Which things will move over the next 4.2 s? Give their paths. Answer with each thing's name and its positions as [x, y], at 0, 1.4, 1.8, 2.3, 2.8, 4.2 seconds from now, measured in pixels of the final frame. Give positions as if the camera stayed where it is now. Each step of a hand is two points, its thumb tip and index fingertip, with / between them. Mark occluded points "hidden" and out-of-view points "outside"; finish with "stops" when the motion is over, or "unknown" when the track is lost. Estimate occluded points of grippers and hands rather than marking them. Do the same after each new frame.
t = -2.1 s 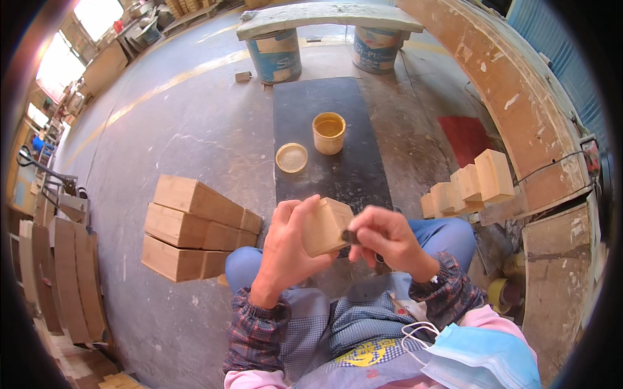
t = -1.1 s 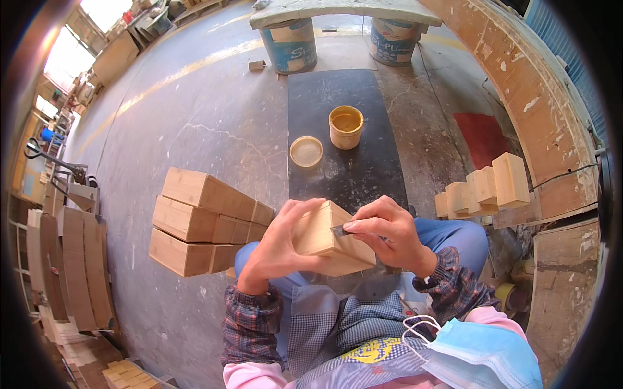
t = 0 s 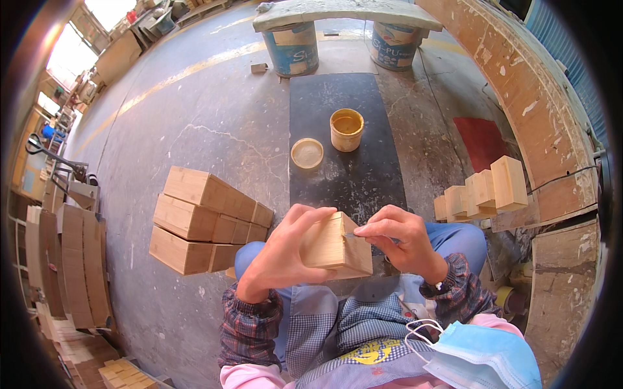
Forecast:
light wooden box: [337, 246] [340, 251] [341, 254] [336, 243] [335, 240] [345, 220]
small metal putty scraper: [352, 234] [354, 257] [359, 240] [356, 263] [361, 216] [389, 222]
left hand: [329, 274]/[334, 210] [334, 279]/[340, 211] [332, 282]/[340, 215] [332, 271]/[336, 208] [334, 268]/[341, 209] [344, 245]/[341, 191]
right hand: [365, 240]/[357, 232] [368, 260]/[360, 258] [372, 245]/[364, 240] [370, 262]/[361, 259] [371, 222]/[367, 216] [396, 227]/[389, 222]

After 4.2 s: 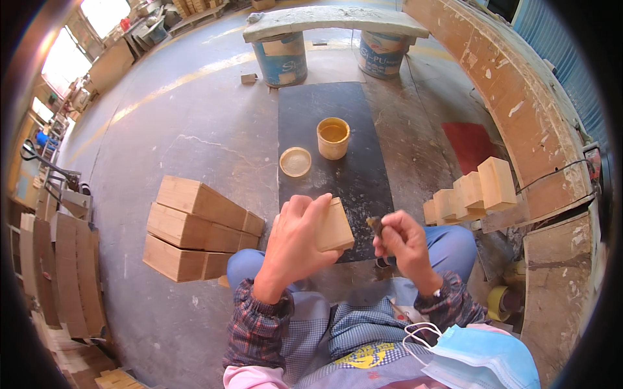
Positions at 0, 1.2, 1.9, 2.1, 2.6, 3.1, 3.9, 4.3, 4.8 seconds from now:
light wooden box: [333, 226] hidden [333, 223] [333, 223] [330, 222] [322, 223] [348, 225] [344, 230] [333, 231]
small metal putty scraper: [376, 226] [352, 207] [362, 234] [353, 207] [365, 224] [361, 227] [378, 237] [369, 223] [402, 199]
right hand: [383, 230]/[377, 226] [362, 208]/[356, 204] [370, 231]/[362, 230] [362, 207]/[355, 205] [374, 221]/[367, 220] [366, 222]/[358, 221] [386, 241]/[378, 236] [377, 227]/[369, 221] [410, 211]/[401, 205]

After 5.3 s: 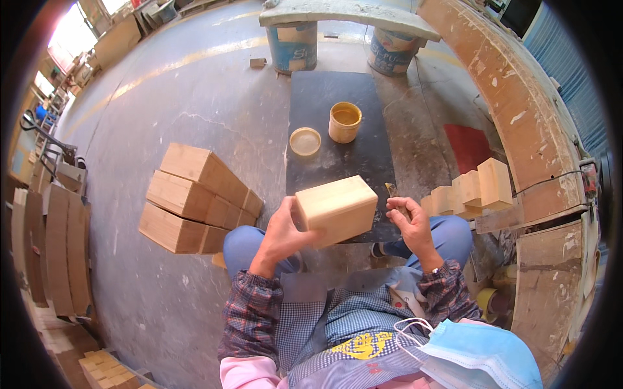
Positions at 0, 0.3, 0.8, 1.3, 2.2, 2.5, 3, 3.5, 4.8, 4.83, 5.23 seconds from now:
light wooden box: [336, 210] [351, 225] [364, 228] [428, 215] [447, 247] [458, 268] [432, 167] hidden hidden hidden hidden
small metal putty scraper: [391, 193] [393, 200] hidden hidden [492, 224] hidden hidden hidden [351, 125] [352, 125] [350, 118]
left hand: [321, 229]/[304, 204] [319, 222]/[328, 228] [333, 228]/[344, 230] [420, 205]/[412, 211] [451, 236]/[446, 234] [468, 257]/[458, 238] [318, 188]/[297, 165] [311, 208]/[277, 183] [322, 197]/[303, 173] [322, 197]/[303, 173] [272, 214]/[263, 198]
right hand: [393, 210]/[388, 201] [400, 215]/[388, 209] [408, 226]/[401, 216] [488, 224]/[466, 207] [500, 227]/[476, 211] [494, 270]/[471, 230] [431, 157]/[445, 144] [383, 167]/[393, 157] [353, 123]/[357, 121] [353, 122]/[357, 120] [353, 116]/[357, 116]

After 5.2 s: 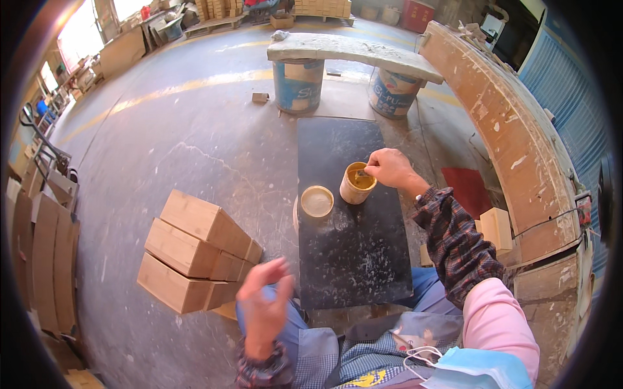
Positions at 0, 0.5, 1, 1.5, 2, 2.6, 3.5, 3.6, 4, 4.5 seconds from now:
small metal putty scraper: [362, 172] [393, 163] [440, 159] [463, 189] [443, 256] [391, 286] [372, 285] [372, 286] [371, 285] [378, 298]
light wooden box: [227, 310] [227, 310] [223, 326] [219, 345] [336, 262] [343, 262] [347, 256] stops
left hand: [287, 279]/[278, 262] [246, 316]/[217, 314] [248, 313]/[234, 316] [220, 361]/[214, 349] [329, 290]/[302, 261] [335, 298]/[323, 248] [331, 292]/[337, 249] stops
right hand: [365, 171]/[369, 170] [401, 159]/[404, 162] [452, 162]/[447, 166] [471, 188]/[458, 185] [449, 259]/[443, 258] [400, 288]/[395, 288] [381, 289]/[377, 283] [381, 290]/[377, 284] [380, 287]/[374, 282] [384, 297]/[379, 295]

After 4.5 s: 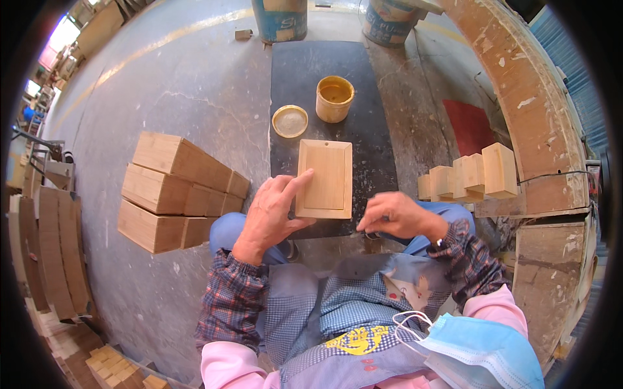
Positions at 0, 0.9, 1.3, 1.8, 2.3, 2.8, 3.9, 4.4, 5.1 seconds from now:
small metal putty scraper: [360, 230] [347, 216] [343, 229] [391, 185] [379, 192] [376, 198] [389, 159] [379, 162] [373, 172]
light wooden box: [324, 179] [341, 177] [340, 176] [340, 176] [335, 175] [335, 176] [333, 178] [327, 180] [325, 179]
left hand: [307, 221]/[309, 172] [338, 220]/[326, 175] [333, 222]/[329, 176] [338, 223]/[326, 176] [329, 217]/[321, 173] [329, 217]/[321, 174] [318, 190]/[294, 151] [325, 212]/[306, 159] [322, 210]/[306, 161]
right hand: [367, 228]/[361, 225] [355, 223]/[352, 215] [352, 235]/[348, 226] [388, 198]/[386, 194] [386, 196]/[385, 192] [383, 201]/[381, 197] [396, 158]/[389, 161] [388, 163]/[381, 162] [384, 177]/[378, 174]

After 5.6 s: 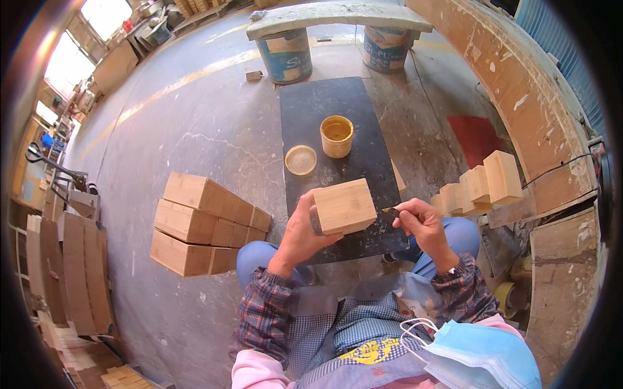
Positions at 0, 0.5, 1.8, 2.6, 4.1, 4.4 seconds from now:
small metal putty scraper: [391, 211] [398, 205] [378, 204] [379, 225] [383, 242] [384, 247]
light wooden box: [345, 206] [357, 215] [364, 229] [363, 232] stops
left hand: [340, 234]/[322, 190] [354, 238]/[346, 186] [357, 253]/[353, 198] [355, 259]/[353, 202] stops
right hand: [400, 212]/[393, 211] [405, 209]/[398, 203] [387, 215]/[383, 207] [390, 231]/[384, 224] [391, 248]/[385, 241] [389, 250]/[383, 244]

